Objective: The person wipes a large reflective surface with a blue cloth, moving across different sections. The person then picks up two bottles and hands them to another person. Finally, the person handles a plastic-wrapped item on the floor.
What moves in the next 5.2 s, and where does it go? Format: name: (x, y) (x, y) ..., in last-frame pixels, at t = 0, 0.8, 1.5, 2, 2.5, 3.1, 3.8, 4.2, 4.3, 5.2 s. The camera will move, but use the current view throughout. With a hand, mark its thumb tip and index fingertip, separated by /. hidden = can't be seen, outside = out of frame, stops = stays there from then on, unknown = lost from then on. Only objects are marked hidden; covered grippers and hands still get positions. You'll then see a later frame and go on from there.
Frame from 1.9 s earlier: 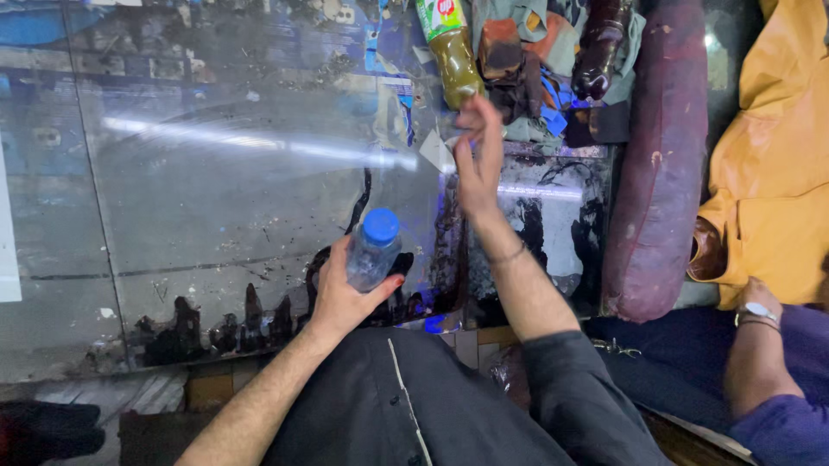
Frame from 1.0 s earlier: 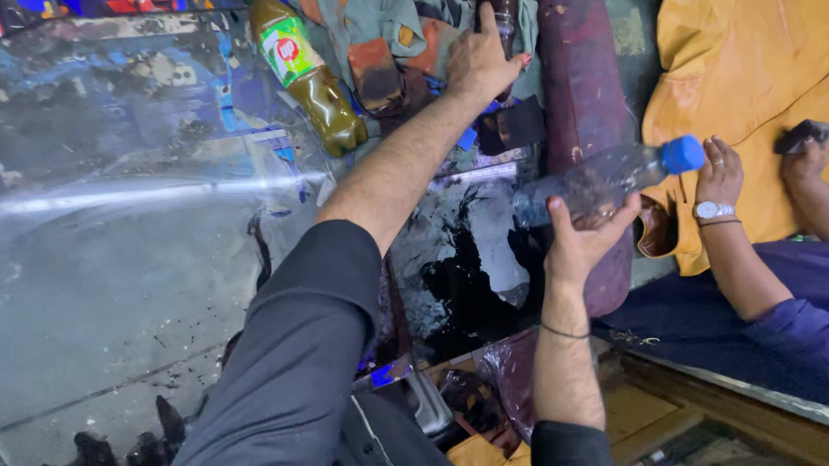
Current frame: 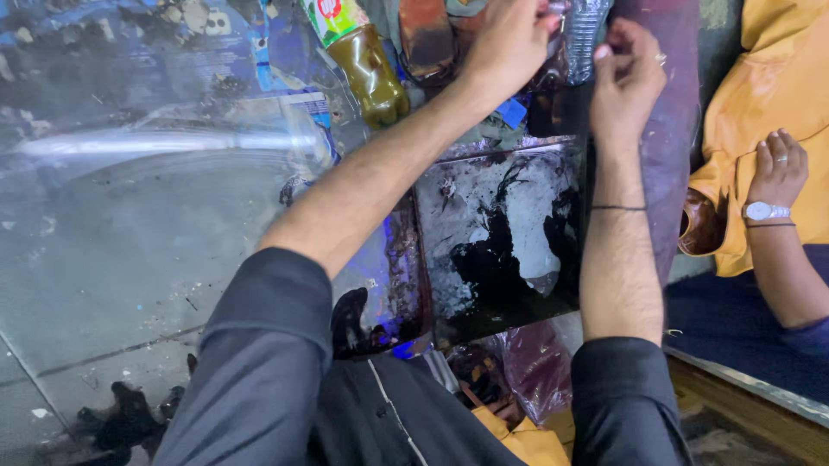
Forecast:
blue cloth with brown stain: (510, 113) (564, 180) (424, 351) (443, 371) (459, 423) (426, 389) (449, 402) (531, 297) (509, 297) (486, 289)
dark brown plastic bottle: (549, 13) (542, 32) stops
right hand: (597, 55)/(612, 30) (630, 170)/(619, 172) (449, 365)/(443, 338) (516, 375)/(506, 363) (486, 403)/(474, 380) (465, 411)/(487, 367) (469, 391)/(472, 383) (537, 330)/(529, 324) (523, 331)/(514, 324) (479, 284)/(487, 274)

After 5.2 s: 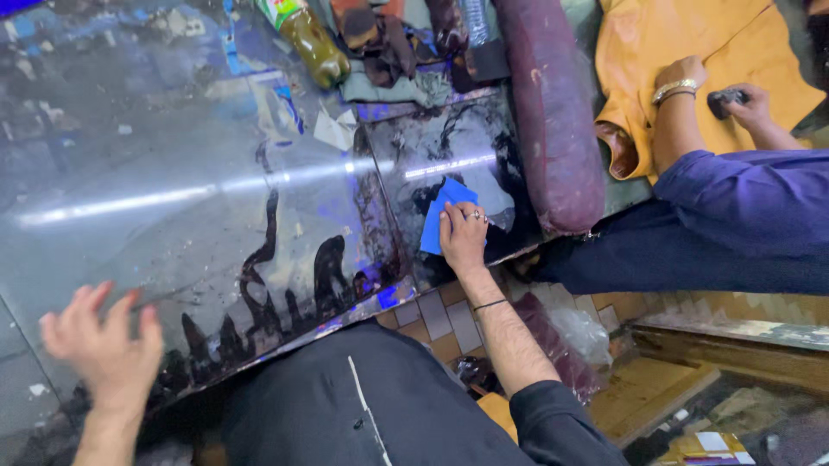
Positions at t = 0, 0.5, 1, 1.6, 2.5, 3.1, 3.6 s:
blue cloth with brown stain: (447, 215) (452, 212) (465, 206) (447, 194) (476, 155) (474, 167) (479, 126)
right hand: (442, 217)/(446, 207) (439, 210)/(453, 187) (446, 208)/(471, 180) (421, 202)/(436, 166) (459, 151)/(486, 125) (452, 157)/(485, 138) (461, 110)/(482, 98)

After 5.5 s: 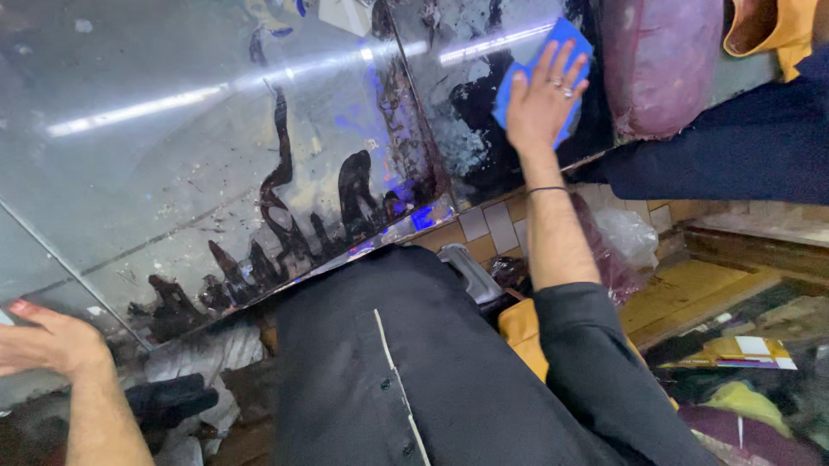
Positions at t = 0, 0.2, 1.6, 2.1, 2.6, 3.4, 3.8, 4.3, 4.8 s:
blue cloth with brown stain: (544, 83) (466, 169) (426, 53) (432, 61) (536, 89) (407, 160) (228, 53) outside outside
right hand: (507, 92)/(540, 52) (451, 179)/(459, 133) (408, 53)/(423, 6) (411, 83)/(422, 23) (510, 102)/(535, 57) (383, 180)/(390, 127) (222, 92)/(185, 22) outside outside

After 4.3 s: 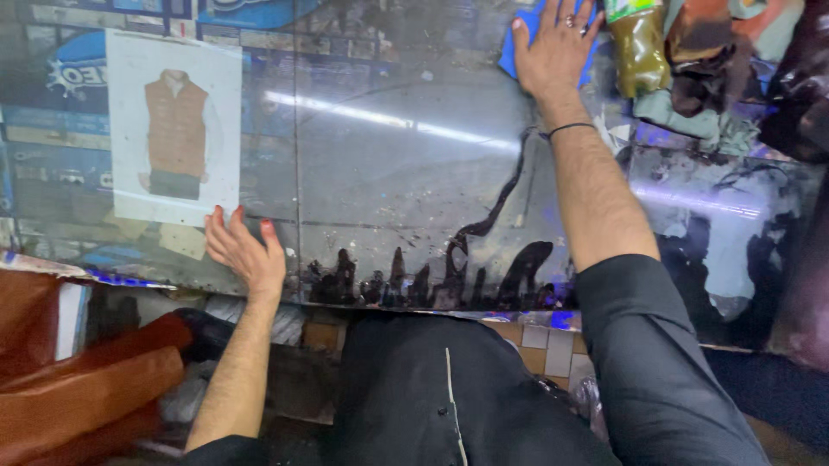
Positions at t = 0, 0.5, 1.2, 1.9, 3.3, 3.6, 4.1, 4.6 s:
blue cloth with brown stain: (547, 39) (345, 10) (566, 148) (261, 221) (428, 255) (456, 176) (578, 250) (318, 224)
left hand: (266, 221)/(238, 209) (266, 219)/(232, 197) (227, 239)/(206, 210) (128, 219)/(105, 190) (141, 215)/(125, 190) (147, 214)/(130, 188) (145, 213)/(129, 190) (133, 219)/(115, 195)
right hand: (517, 25)/outside (291, 7)/outside (537, 135)/(588, 111) (244, 232)/(255, 186) (410, 273)/(434, 238) (424, 171)/(468, 155) (548, 213)/(596, 211) (348, 230)/(359, 195)

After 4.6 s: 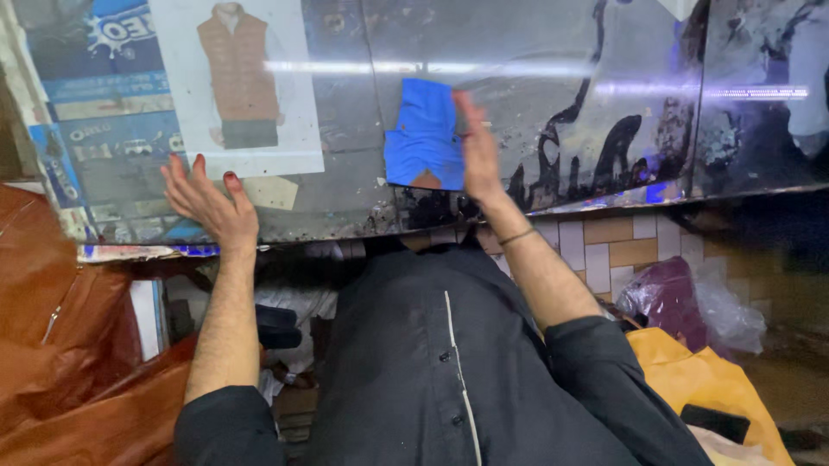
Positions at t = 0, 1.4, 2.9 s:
blue cloth with brown stain: (426, 135) (533, 142) (654, 143)
left hand: (228, 174)/(200, 156) (363, 135)/(349, 115) (278, 160)/(249, 149)
right hand: (462, 132)/(464, 94) (547, 124)/(547, 106) (628, 150)/(638, 112)

